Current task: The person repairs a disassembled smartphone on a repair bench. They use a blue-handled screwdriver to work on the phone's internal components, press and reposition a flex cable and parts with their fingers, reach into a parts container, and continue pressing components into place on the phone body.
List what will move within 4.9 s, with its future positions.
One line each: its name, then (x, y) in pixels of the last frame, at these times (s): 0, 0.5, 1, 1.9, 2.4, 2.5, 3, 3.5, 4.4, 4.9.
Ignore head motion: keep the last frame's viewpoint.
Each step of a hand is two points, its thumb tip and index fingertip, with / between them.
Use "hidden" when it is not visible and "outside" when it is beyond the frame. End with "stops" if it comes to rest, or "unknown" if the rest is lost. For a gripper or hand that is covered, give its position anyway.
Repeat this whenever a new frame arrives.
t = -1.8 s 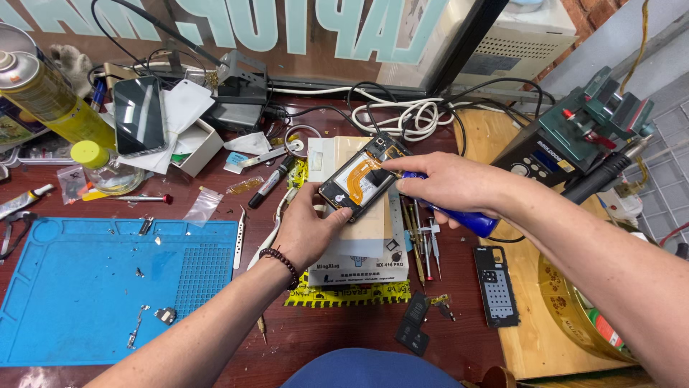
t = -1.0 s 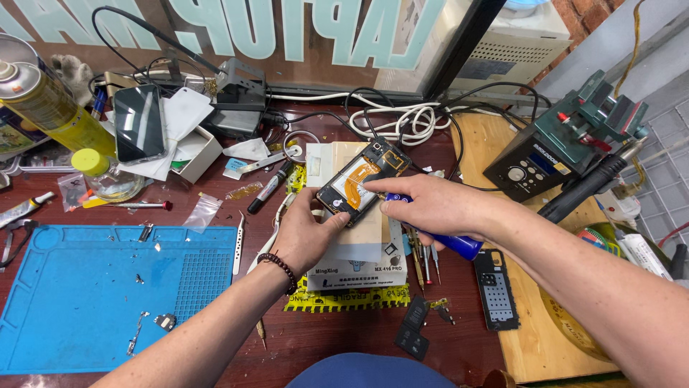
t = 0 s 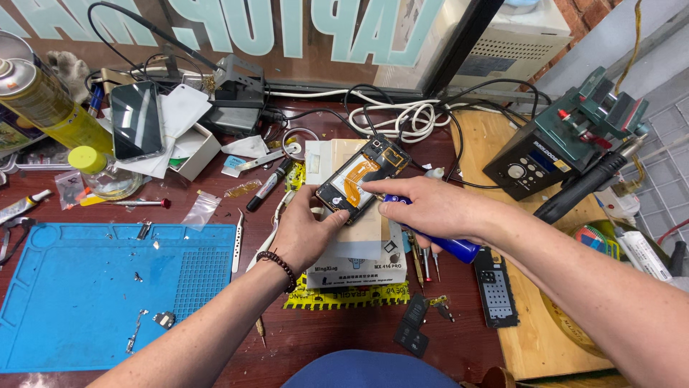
blue-handled screwdriver: (416, 219) (415, 221) (414, 222) (411, 224) (408, 227) (408, 230) (410, 229) (400, 259) (255, 269) (265, 272)
left hand: (345, 215)/(325, 194) (346, 215)/(325, 193) (345, 216)/(324, 194) (345, 215)/(325, 193) (344, 215)/(324, 193) (345, 215)/(324, 193) (346, 216)/(328, 194) (335, 203)/(303, 185) (242, 182)/(245, 185) (233, 190)/(248, 181)
right hand: (378, 210)/(359, 189) (378, 211)/(359, 188) (377, 213)/(358, 189) (373, 215)/(356, 191) (373, 217)/(356, 190) (375, 219)/(357, 195) (379, 219)/(359, 192) (370, 237)/(360, 205) (240, 258)/(246, 235) (233, 251)/(237, 216)

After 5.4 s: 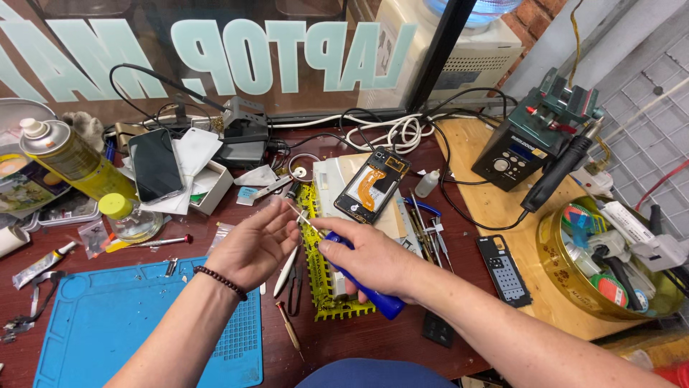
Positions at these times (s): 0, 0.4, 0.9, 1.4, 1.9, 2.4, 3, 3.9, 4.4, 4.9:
blue-handled screwdriver: (351, 259) (382, 242) (441, 184) (444, 172) (446, 170) (452, 175) stops
opened smartphone with orange flex cable: (371, 186) (371, 186) (375, 185) (378, 179) stops
left hand: (271, 203)/(282, 208) (232, 203)/(246, 217) (381, 195)/(350, 172) (387, 204)/(358, 173) (389, 204)/(357, 172) (384, 204)/(360, 166) (384, 204)/(360, 168) stops
right hand: (321, 246)/(309, 223) (357, 230)/(345, 207) (415, 174)/(404, 159) (419, 165)/(403, 152) (419, 163)/(404, 150) (427, 167)/(413, 153) (425, 168)/(410, 154) (424, 170)/(410, 153) stops

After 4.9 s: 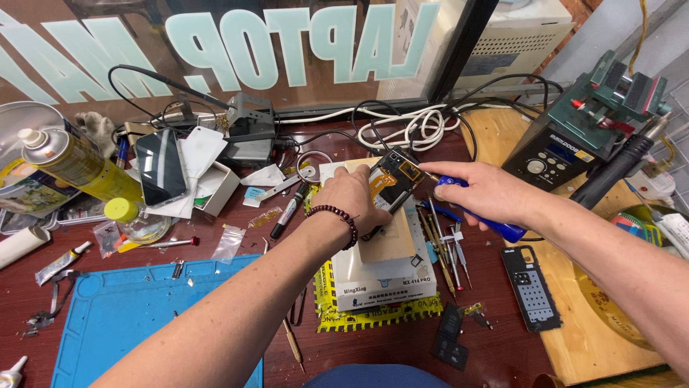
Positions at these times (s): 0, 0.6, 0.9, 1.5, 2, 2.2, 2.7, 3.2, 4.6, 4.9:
blue-handled screwdriver: (464, 198) (468, 192) (470, 192) (475, 187) (459, 193) (461, 199) (405, 238) (329, 253) (458, 195) (458, 191)
left hand: (388, 223)/(362, 183) (388, 224)/(362, 183) (388, 223)/(362, 184) (390, 226)/(367, 182) (390, 225)/(364, 183) (388, 223)/(357, 187) (329, 160)/(335, 165) (281, 175)/(283, 173) (281, 202)/(284, 200) (379, 220)/(346, 186)
right hand: (432, 192)/(418, 167) (436, 190)/(418, 166) (439, 190)/(419, 165) (445, 190)/(422, 165) (428, 191)/(408, 166) (433, 190)/(413, 165) (389, 211)/(365, 191) (296, 240)/(296, 211) (426, 185)/(413, 167) (424, 180)/(410, 168)

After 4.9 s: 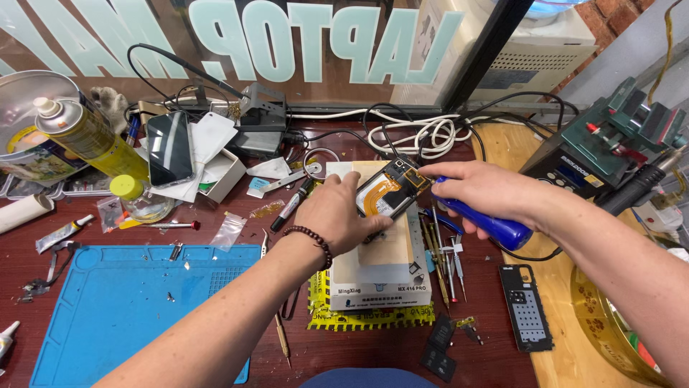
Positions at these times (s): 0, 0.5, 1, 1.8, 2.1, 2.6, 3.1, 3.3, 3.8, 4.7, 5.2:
blue-handled screwdriver: (464, 204) (466, 199) (469, 200) (456, 203) (461, 203) (470, 203) (476, 208) (476, 210) (477, 210) (475, 214) (476, 217)
right hand: (430, 189)/(418, 175) (433, 185)/(417, 169) (435, 188)/(419, 171) (424, 190)/(409, 174) (429, 187)/(414, 174) (435, 187)/(420, 170) (444, 193)/(429, 171) (439, 195)/(427, 172) (441, 196)/(428, 173) (443, 203)/(425, 173) (443, 204)/(424, 176)

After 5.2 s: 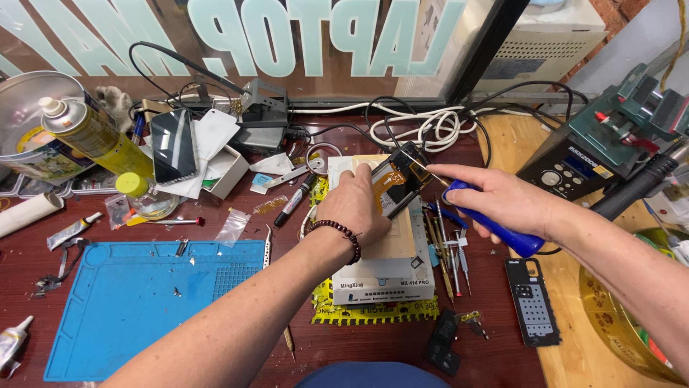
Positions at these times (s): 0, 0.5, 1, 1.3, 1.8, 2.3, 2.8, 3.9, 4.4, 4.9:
blue-handled screwdriver: (477, 209) (473, 209) (466, 210) (461, 208) (463, 212) (455, 217) (462, 210) (473, 208) stops
right hand: (443, 196)/(424, 168) (441, 197)/(427, 170) (434, 200)/(417, 171) (430, 197)/(416, 163) (436, 204)/(423, 165) (431, 208)/(417, 167) (436, 201)/(423, 160) stops

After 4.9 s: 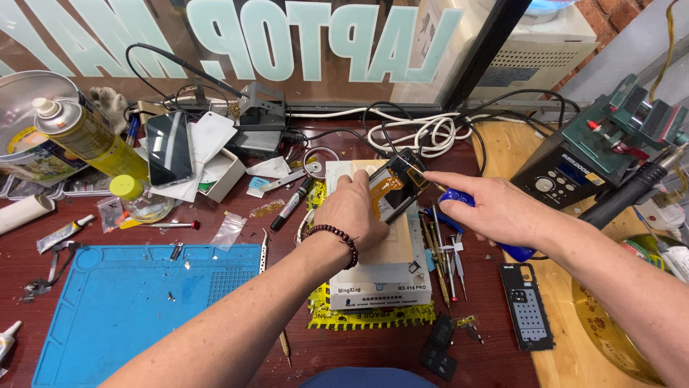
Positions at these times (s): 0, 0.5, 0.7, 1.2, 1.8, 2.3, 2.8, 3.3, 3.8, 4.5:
blue-handled screwdriver: (472, 213) (470, 215) (470, 215) (467, 218) (474, 212) (485, 145) (463, 124) (462, 127) (463, 135) (468, 143)
right hand: (439, 207)/(422, 175) (438, 207)/(423, 176) (438, 209)/(421, 174) (434, 211)/(419, 176) (436, 213)/(410, 178) (462, 175)/(423, 153) (463, 144)/(415, 142) (461, 141)/(409, 142) (461, 151)/(408, 146) (460, 158)/(410, 149)

